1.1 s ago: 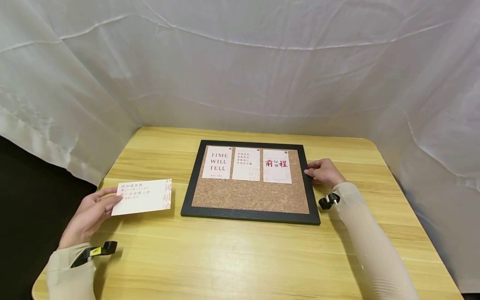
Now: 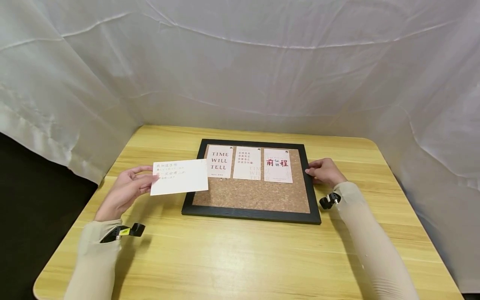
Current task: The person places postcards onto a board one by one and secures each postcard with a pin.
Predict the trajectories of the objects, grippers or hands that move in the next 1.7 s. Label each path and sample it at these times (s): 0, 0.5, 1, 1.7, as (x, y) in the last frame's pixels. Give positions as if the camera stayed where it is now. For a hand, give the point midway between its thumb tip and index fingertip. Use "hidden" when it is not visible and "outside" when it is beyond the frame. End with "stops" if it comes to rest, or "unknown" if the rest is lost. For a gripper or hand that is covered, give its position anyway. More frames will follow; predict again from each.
white postcard with small text and red patterned edge: (180, 177) (200, 173) (217, 172) (238, 183)
left hand: (159, 174) (179, 168) (197, 167) (220, 176)

